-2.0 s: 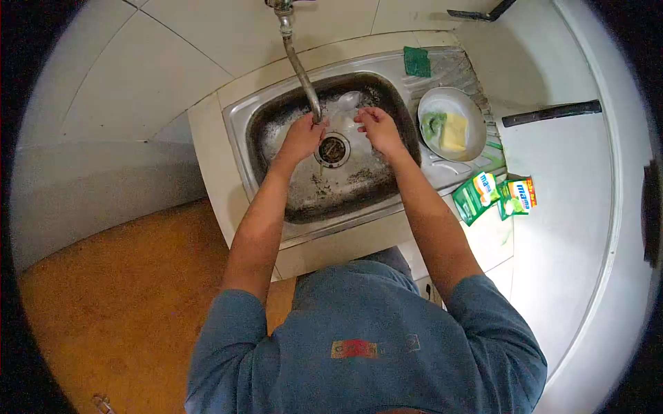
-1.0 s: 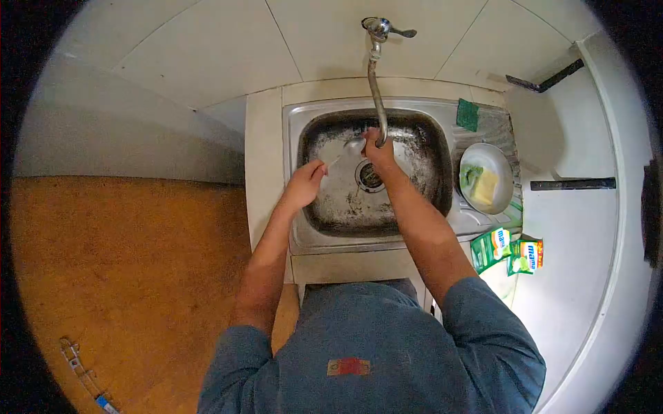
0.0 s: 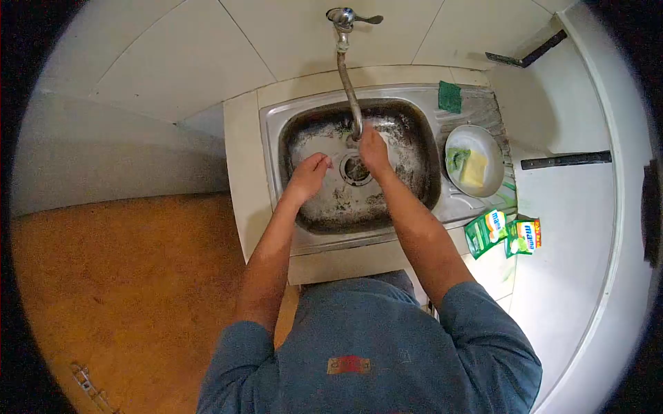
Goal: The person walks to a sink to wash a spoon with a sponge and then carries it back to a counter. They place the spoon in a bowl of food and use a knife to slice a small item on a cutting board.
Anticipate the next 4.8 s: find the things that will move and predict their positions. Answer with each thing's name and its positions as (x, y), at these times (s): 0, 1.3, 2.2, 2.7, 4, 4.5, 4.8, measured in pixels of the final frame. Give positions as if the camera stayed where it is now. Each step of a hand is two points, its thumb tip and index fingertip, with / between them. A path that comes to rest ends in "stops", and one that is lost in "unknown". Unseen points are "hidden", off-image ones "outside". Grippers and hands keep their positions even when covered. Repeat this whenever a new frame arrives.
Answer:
metal spoon: (346, 152) (343, 152) (365, 139) (383, 134) (338, 154) (323, 150) (348, 152)
left hand: (326, 160)/(326, 167) (323, 157)/(323, 164) (344, 151)/(345, 159) (353, 145)/(347, 154) (315, 166)/(315, 171) (295, 168)/(296, 173) (326, 158)/(324, 164)
right hand: (362, 125)/(362, 136) (358, 134)/(357, 136) (388, 129)/(385, 135) (410, 128)/(407, 137) (360, 136)/(356, 143) (356, 135)/(357, 134) (385, 50)/(390, 41)

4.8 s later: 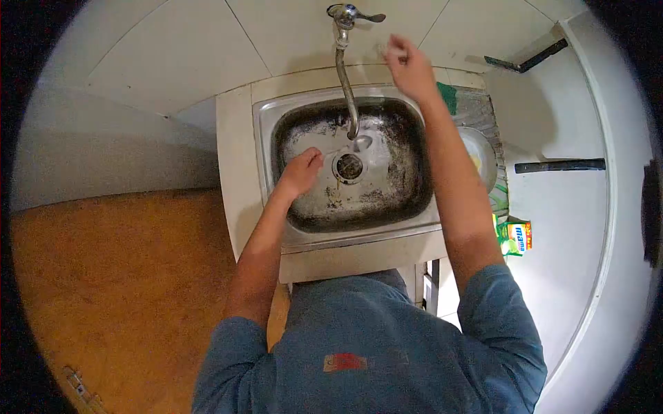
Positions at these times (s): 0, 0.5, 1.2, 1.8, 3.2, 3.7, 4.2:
metal spoon: (343, 150) (336, 150) (321, 156) (313, 161) (301, 164) (305, 172) (342, 188)
metal faucet lever: (371, 18) (358, 27) (349, 30) (346, 21) stops
left hand: (320, 156)/(318, 161) (315, 158)/(311, 162) (303, 164)/(300, 169) (292, 172)/(291, 177) (278, 185)/(278, 194) (277, 182)/(277, 194) (317, 186)/(308, 189)
right hand: (386, 49)/(391, 40) (361, 33)/(366, 28) (352, 33)/(359, 30) (360, 110)/(357, 117) (387, 162)/(385, 149) (390, 204)/(395, 184) (414, 255)/(414, 241)

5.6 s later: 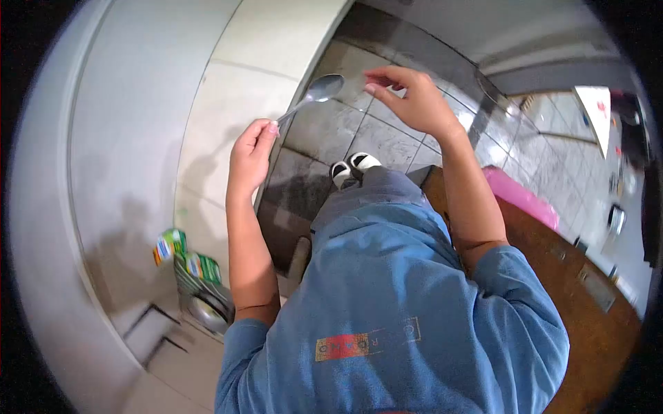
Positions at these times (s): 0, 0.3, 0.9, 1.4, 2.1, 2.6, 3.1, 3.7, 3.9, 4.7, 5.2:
metal spoon: (304, 102) (404, 71) (566, 108) (596, 155) (611, 210) (615, 226) (617, 259) (624, 252) (628, 239) (637, 215) (644, 198)
left hand: (273, 125)/(275, 131) (368, 72)/(362, 79) (555, 88)/(547, 88) (590, 128)/(585, 125) (613, 193)/(611, 189) (617, 210)/(614, 206) (629, 217)/(627, 220) (639, 209)/(636, 214) (638, 200)/(636, 201) (640, 187)/(642, 188) unknown
right hand: (372, 87)/(370, 73) (454, 91)/(455, 79) (579, 132)/(577, 139) (602, 179)/(598, 185) (592, 230)/(593, 243) (617, 235)/(614, 229) (618, 267)/(618, 263) (624, 254)/(626, 250) (630, 241)/(629, 237) (638, 215)/(636, 213) (645, 198)/(644, 195)

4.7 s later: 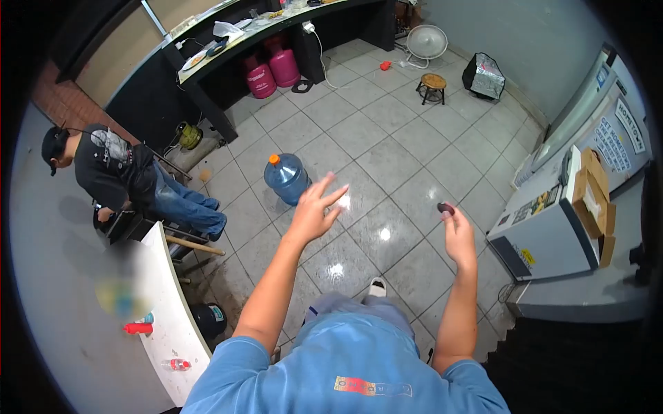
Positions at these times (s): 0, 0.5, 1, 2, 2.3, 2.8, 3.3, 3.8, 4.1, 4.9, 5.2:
metal spoon: (449, 217) (424, 122) (436, 74) (394, 25) (393, 21) (366, 7) (359, 3) outside outside (323, 4) outside
left hand: (336, 203)/(341, 184) (332, 103)/(330, 96) (351, 43)/(353, 43) (347, 13)/(345, 12) (350, 5)/(349, 6) outside outside outside outside outside outside
right hand: (450, 209)/(443, 213) (417, 93)/(409, 95) (425, 47)/(421, 51) (387, 11)/(388, 13) (385, 8)/(385, 10) outside outside outside outside outside outside

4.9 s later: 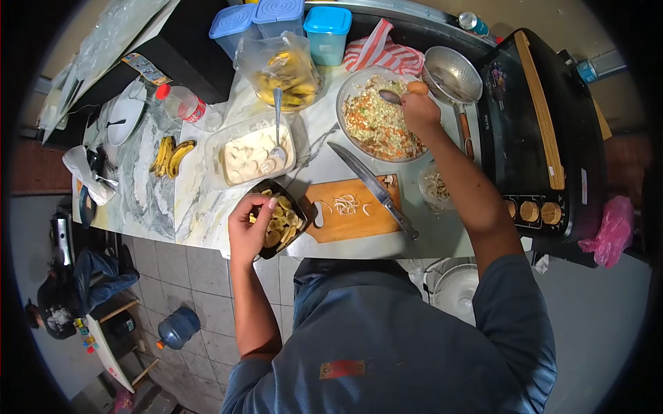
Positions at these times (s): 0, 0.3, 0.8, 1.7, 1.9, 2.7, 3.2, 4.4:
large kitchen knife: (375, 188) (375, 188) (374, 190) (368, 193) (365, 198) (332, 199) stops
clear plastic container of batter: (256, 151) (256, 151) (256, 151) (256, 151) (256, 151) (256, 151) (243, 141) (239, 136)
black square bowl of banana slices: (272, 218) (272, 218) (272, 218) (272, 218) (272, 218) (272, 218) (272, 218) (255, 206)
left hand: (272, 202)/(269, 204) (274, 203)/(272, 203) (297, 214)/(293, 208) (261, 218)/(259, 217) (241, 220)/(237, 220) (215, 193)/(210, 190) (206, 175)/(203, 169) (219, 198)/(218, 196)
right hand: (403, 105)/(405, 105) (406, 106)/(409, 102) (389, 221)/(397, 214) (373, 218)/(374, 211) (370, 218)/(374, 211) (295, 182)/(298, 155) (274, 182)/(278, 149) (323, 191)/(326, 179)

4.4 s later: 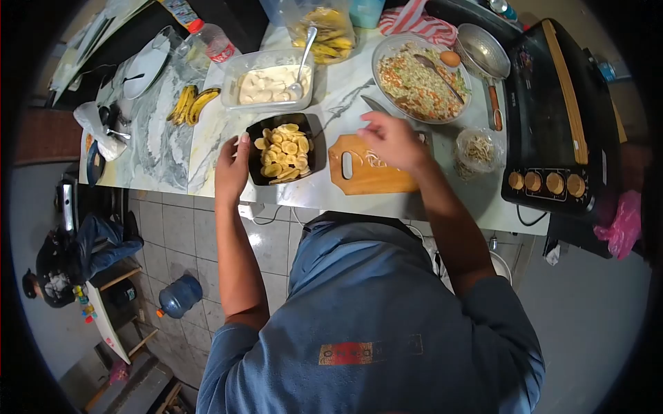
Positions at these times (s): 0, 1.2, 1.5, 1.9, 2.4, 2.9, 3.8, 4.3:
large kitchen knife: (385, 116) (428, 144) (429, 148) (429, 152) (455, 161) (461, 165) (458, 170) (454, 168)
left hand: (245, 136)/(242, 139) (354, 160)/(349, 154) (371, 164)/(366, 158) (397, 169)/(393, 162) (402, 166)/(396, 161) (401, 163)/(392, 158) (378, 160)/(377, 148) (372, 160)/(367, 143)
right hand: (358, 136)/(361, 127) (404, 166)/(409, 165) (422, 171)/(430, 166) (425, 181)/(434, 175) (442, 195)/(445, 185) (442, 197)/(442, 192) (445, 194)/(443, 192) (443, 192)/(441, 189)

